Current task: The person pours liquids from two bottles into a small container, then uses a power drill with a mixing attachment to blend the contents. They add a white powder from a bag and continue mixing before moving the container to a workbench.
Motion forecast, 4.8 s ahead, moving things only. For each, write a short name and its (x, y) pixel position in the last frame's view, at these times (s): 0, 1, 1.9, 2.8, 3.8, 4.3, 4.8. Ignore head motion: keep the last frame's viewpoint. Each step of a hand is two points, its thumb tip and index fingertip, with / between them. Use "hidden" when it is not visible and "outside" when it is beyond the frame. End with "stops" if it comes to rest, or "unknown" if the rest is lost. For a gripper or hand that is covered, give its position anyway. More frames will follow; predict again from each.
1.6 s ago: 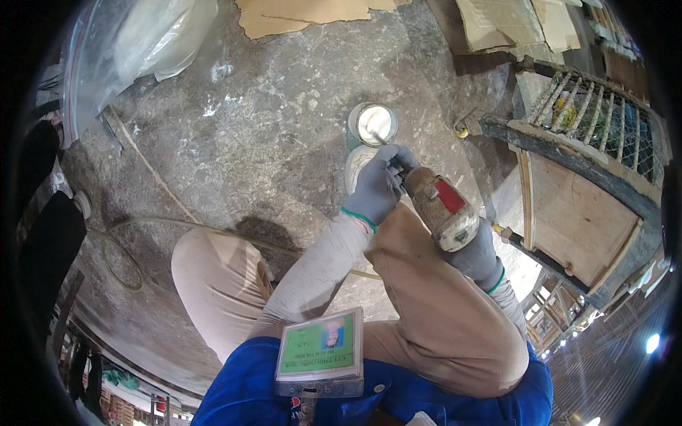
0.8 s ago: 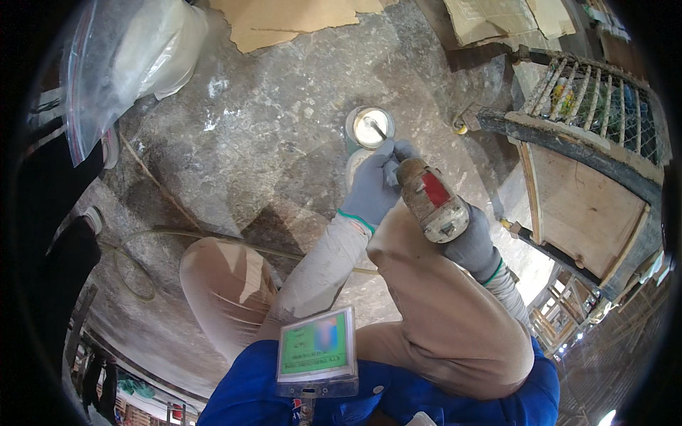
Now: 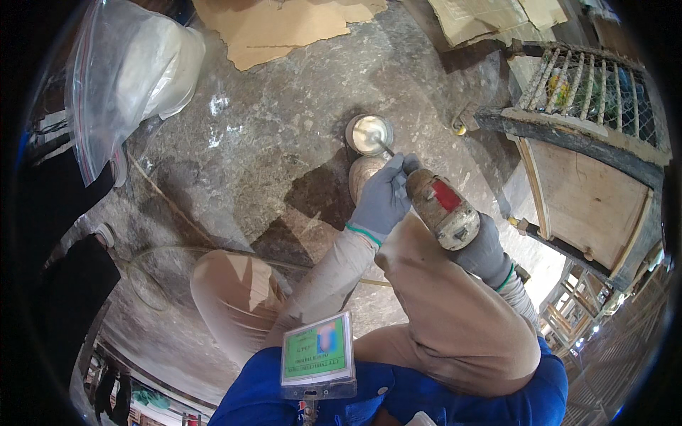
power drill with red patch: (441, 209) (438, 214) (437, 207) (424, 212) (435, 211) (435, 214) (438, 218)
left hand: (393, 161)/(408, 158) (405, 180)/(409, 169) (389, 159)/(402, 153) (379, 155)/(392, 154) (390, 155)/(402, 151) (385, 155)/(395, 154) (393, 162)/(407, 164)
right hand: (439, 242)/(447, 216) (434, 244)/(443, 220) (435, 238)/(444, 216) (422, 241)/(433, 219) (430, 242)/(439, 217) (428, 244)/(437, 218) (431, 250)/(441, 222)

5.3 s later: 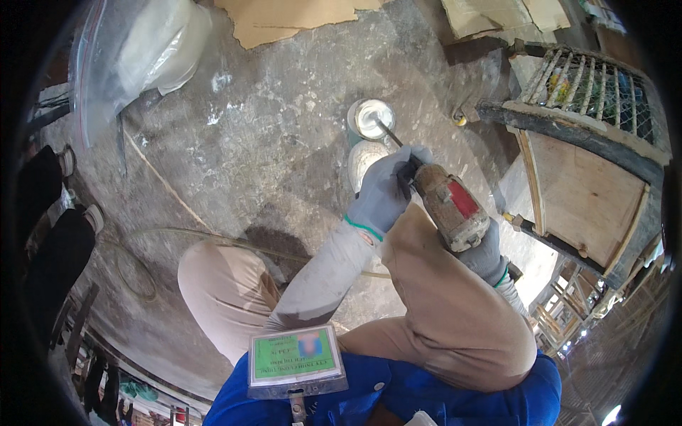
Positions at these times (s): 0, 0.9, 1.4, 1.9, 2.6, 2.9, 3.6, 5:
power drill with red patch: (450, 207) (454, 184) (457, 113) (444, 119) (444, 119) (444, 119) hidden hidden
T-shaped metal mixing attachment: (393, 137) (327, 36) (286, 15) (286, 11) (286, 11) (286, 11) hidden hidden
small round container with green tab: (371, 120) (371, 120) (371, 120) (371, 120) (367, 117) (286, 154) hidden hidden
left hand: (403, 149)/(417, 150) (361, 54)/(373, 59) (291, 46)/(272, 35) (337, 149)/(334, 145) (348, 147)/(348, 144) (282, 199)/(281, 194) unknown
right hand: (438, 236)/(448, 208) (421, 202)/(424, 178) (443, 125)/(440, 126) (388, 149)/(394, 146) (360, 154)/(353, 146) (479, 226)/(474, 223) outside unknown

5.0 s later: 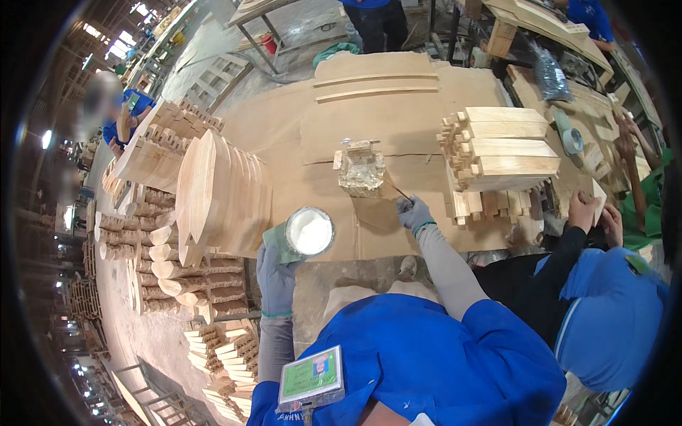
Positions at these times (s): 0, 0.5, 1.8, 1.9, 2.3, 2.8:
small round container with green tab: (308, 232) (356, 162) stops
thin applicator stick: (400, 191) (440, 210) (536, 192) (541, 203) (540, 202) (551, 207)
left hand: (281, 247)/(287, 236) (338, 124)/(343, 127) (465, 183)/(459, 149) (479, 184)/(476, 145) (499, 183)/(498, 142) (514, 146)/(516, 152)
right hand: (417, 192)/(403, 194) (456, 210)/(452, 209) (530, 194)/(535, 183) (537, 197)/(542, 186) (539, 189)/(546, 180) (551, 194)/(558, 185)

